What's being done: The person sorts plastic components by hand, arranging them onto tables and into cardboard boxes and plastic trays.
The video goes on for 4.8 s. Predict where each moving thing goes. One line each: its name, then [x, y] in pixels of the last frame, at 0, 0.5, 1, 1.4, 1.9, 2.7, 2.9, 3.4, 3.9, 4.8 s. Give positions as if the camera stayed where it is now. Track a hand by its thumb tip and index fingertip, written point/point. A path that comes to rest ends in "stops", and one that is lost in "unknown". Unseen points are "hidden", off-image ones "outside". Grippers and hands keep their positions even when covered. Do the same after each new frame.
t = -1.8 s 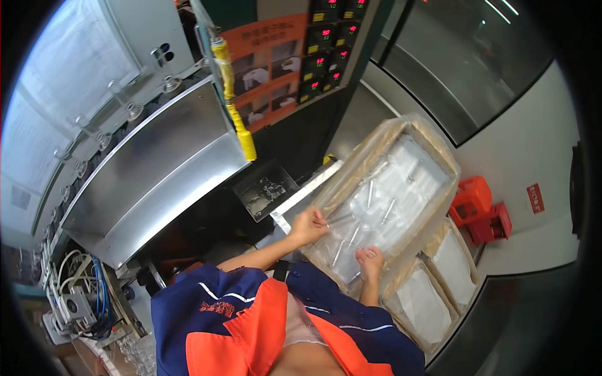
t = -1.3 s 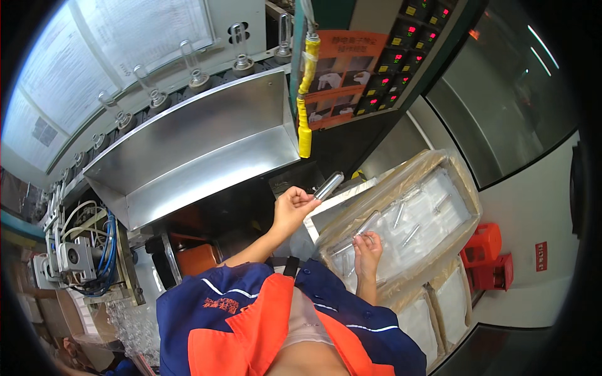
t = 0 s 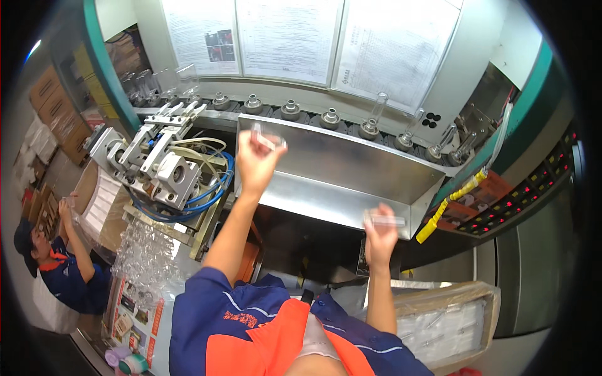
clear plastic preform tube: [264, 141] [325, 95] hidden hidden hidden [323, 92] stops
clear plastic preform tube: [386, 221] [366, 104] hidden hidden hidden [367, 105] stops
clear plastic preform tube: hidden hidden hidden hidden hidden [375, 267] [326, 248] [242, 131] [235, 86] [241, 85]
clear plastic preform tube: hidden hidden hidden hidden [397, 332] [414, 250] [402, 248] [378, 240] [289, 93] [281, 88]
left hand: [285, 146]/[263, 139] [326, 110]/[310, 96] [320, 147]/[312, 146] [371, 332]/[373, 331] [367, 347]/[369, 346] [363, 262]/[363, 270] [317, 254]/[315, 258] [262, 133]/[240, 127] [248, 96]/[227, 87] [215, 97]/[188, 84]
right hand: [365, 224]/[380, 207] [360, 118]/[372, 110] [341, 251]/[344, 249] [390, 350]/[391, 353] [382, 332]/[390, 338] [399, 260]/[408, 258] [391, 254]/[398, 252] [365, 242]/[374, 231] [284, 106]/[291, 93] [268, 108]/[275, 87]

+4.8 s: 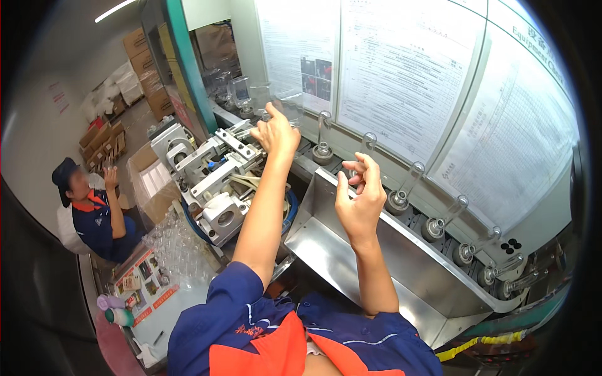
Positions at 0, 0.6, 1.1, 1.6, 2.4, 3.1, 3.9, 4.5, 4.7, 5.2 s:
clear plastic preform tube: hidden hidden hidden hidden hidden hidden hidden outside [419, 342] [346, 338]
clear plastic preform tube: hidden hidden hidden hidden hidden hidden outside outside outside [421, 350]
clear square plastic bottle: [288, 111] [103, 220] [130, 284] [150, 244] hidden hidden hidden hidden hidden hidden
clear square plastic bottle: [261, 98] [258, 102] [279, 76] [157, 273] [190, 253] hidden hidden hidden hidden hidden
left hand: [293, 130]/[267, 107] [137, 226]/[95, 215] [135, 296]/[129, 294] [150, 254]/[153, 250] [193, 306]/[193, 306] [289, 335]/[291, 333] outside [387, 375]/[387, 374] [411, 335]/[409, 339] [334, 331]/[334, 336]
right hand: [343, 176]/[359, 155] [272, 120]/[287, 103] [283, 95]/[300, 83] [185, 276]/[183, 268] [205, 266]/[205, 263] [425, 346]/[424, 346] outside outside outside [413, 350]/[416, 348]

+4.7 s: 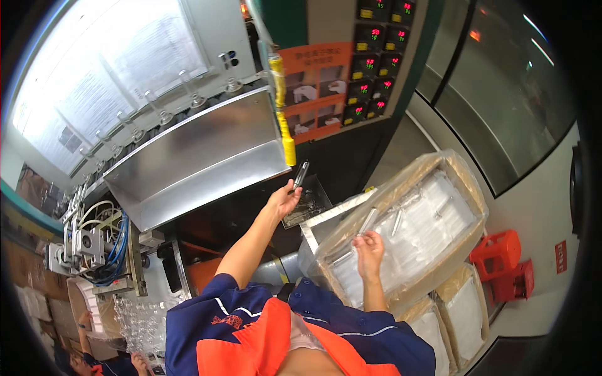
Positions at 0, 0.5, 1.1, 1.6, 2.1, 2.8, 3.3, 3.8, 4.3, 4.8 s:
clear plastic preform tube: [300, 176] [244, 234] [146, 211] [153, 204] [152, 208] [85, 162] [85, 158] [85, 158] [85, 158] hidden
clear plastic preform tube: [367, 223] [306, 176] [240, 179] [212, 171] [174, 173] [112, 141] [106, 142] [106, 142] [106, 142] hidden
clear square plastic bottle: hidden hidden hidden hidden hidden [76, 172] [76, 172] [77, 174] [45, 172] outside
clear square plastic bottle: hidden hidden hidden hidden hidden [63, 183] [63, 183] [63, 183] [70, 178] [75, 174]
left hand: [291, 180]/[296, 185] [239, 241]/[245, 244] [164, 212]/[149, 213] [166, 206]/[152, 205] [166, 208]/[151, 208] [102, 161]/[87, 168] [87, 176]/[69, 182] [90, 178]/[72, 186] [57, 174]/[43, 192] [137, 372]/outside
right hand: [360, 239]/[367, 232] [306, 185]/[308, 181] [235, 189]/[238, 173] [216, 180]/[219, 168] [176, 179]/[174, 167] [119, 150]/[115, 133] [131, 182]/[124, 174] [125, 188]/[119, 183] [85, 176]/[82, 168] [88, 175]/[88, 172]

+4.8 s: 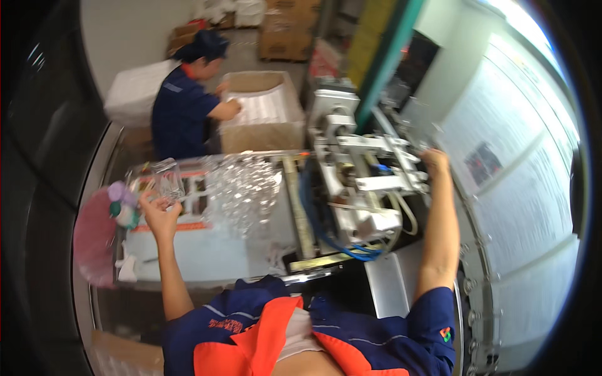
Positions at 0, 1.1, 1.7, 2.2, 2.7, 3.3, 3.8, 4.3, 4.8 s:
clear square plastic bottle: [428, 136] [232, 163] [194, 195] [180, 197] [200, 185] hidden hidden hidden hidden
left hand: [179, 200]/[156, 189] [222, 170]/[225, 160] [193, 211]/[191, 205] [182, 211]/[182, 205] [204, 200]/[205, 194] [279, 303]/[278, 299] outside outside outside
right hand: [424, 155]/[426, 153] [259, 178]/[253, 157] [216, 218]/[205, 201] [237, 256]/[234, 247] [262, 270]/[261, 261] [332, 368]/[330, 368] outside outside outside

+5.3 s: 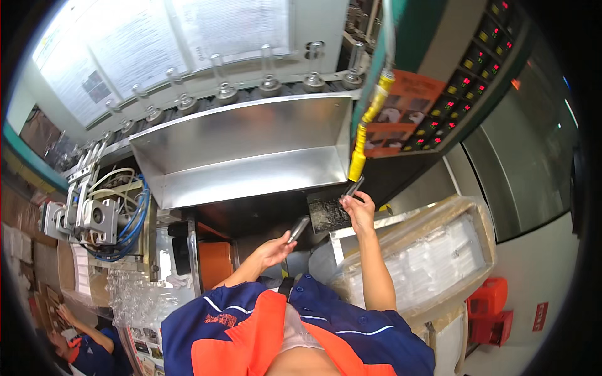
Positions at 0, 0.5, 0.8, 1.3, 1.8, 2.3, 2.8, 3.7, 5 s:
clear plastic preform tube: [298, 230] [182, 198] [177, 181] [189, 175] [189, 177] [188, 176] [191, 179] [180, 184] [114, 113]
clear plastic preform tube: [355, 188] [345, 204] [283, 174] [255, 160] [258, 159] [260, 159] [262, 164] [301, 177] [142, 99]
left hand: [287, 232]/[293, 239] [200, 209]/[189, 200] [189, 186]/[171, 181] [197, 184]/[183, 179] [197, 185]/[184, 179] [197, 184]/[182, 178] [198, 186]/[184, 181] [192, 187]/[176, 182] [108, 132]/[82, 133]
right hand: [347, 198]/[354, 193] [343, 210]/[343, 203] [273, 184]/[280, 167] [253, 170]/[258, 162] [257, 169]/[261, 160] [258, 169]/[262, 161] [258, 173]/[262, 165] [288, 185]/[300, 170] [140, 129]/[132, 105]

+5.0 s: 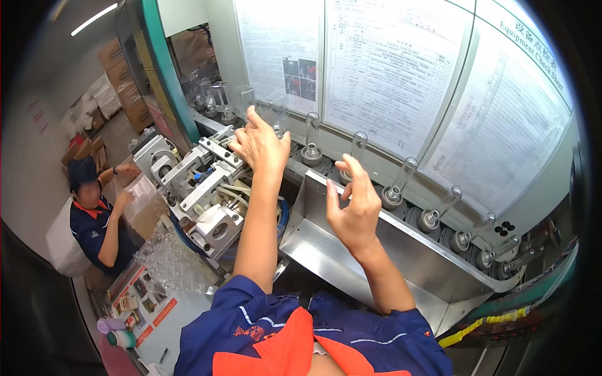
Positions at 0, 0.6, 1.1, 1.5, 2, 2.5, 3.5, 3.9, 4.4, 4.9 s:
clear square plastic bottle: [276, 111] [269, 93] [114, 252] [152, 295] [152, 261] hidden hidden hidden hidden hidden
clear square plastic bottle: [245, 101] [245, 101] [257, 101] [263, 98] [201, 110] [145, 290] [141, 266] [144, 260] hidden hidden
clear square plastic bottle: hidden hidden hidden hidden [160, 125] [160, 125] [263, 85] [243, 70] [178, 273] [153, 299]
left hand: [281, 134]/[251, 111] [272, 120]/[241, 106] [125, 278]/[102, 283] [144, 305]/[143, 304] [156, 275]/[156, 270] [139, 273]/[144, 261] [141, 275]/[138, 272] [146, 270]/[142, 266] [165, 279]/[172, 271] [149, 295]/[148, 295]
right hand: [333, 185]/[348, 156] [309, 183]/[314, 163] [264, 122]/[270, 111] [260, 121]/[265, 114] [199, 141]/[193, 112] [152, 270]/[132, 262] [250, 109]/[258, 98] [222, 101]/[228, 83] [171, 288]/[163, 254] [222, 314]/[219, 309]

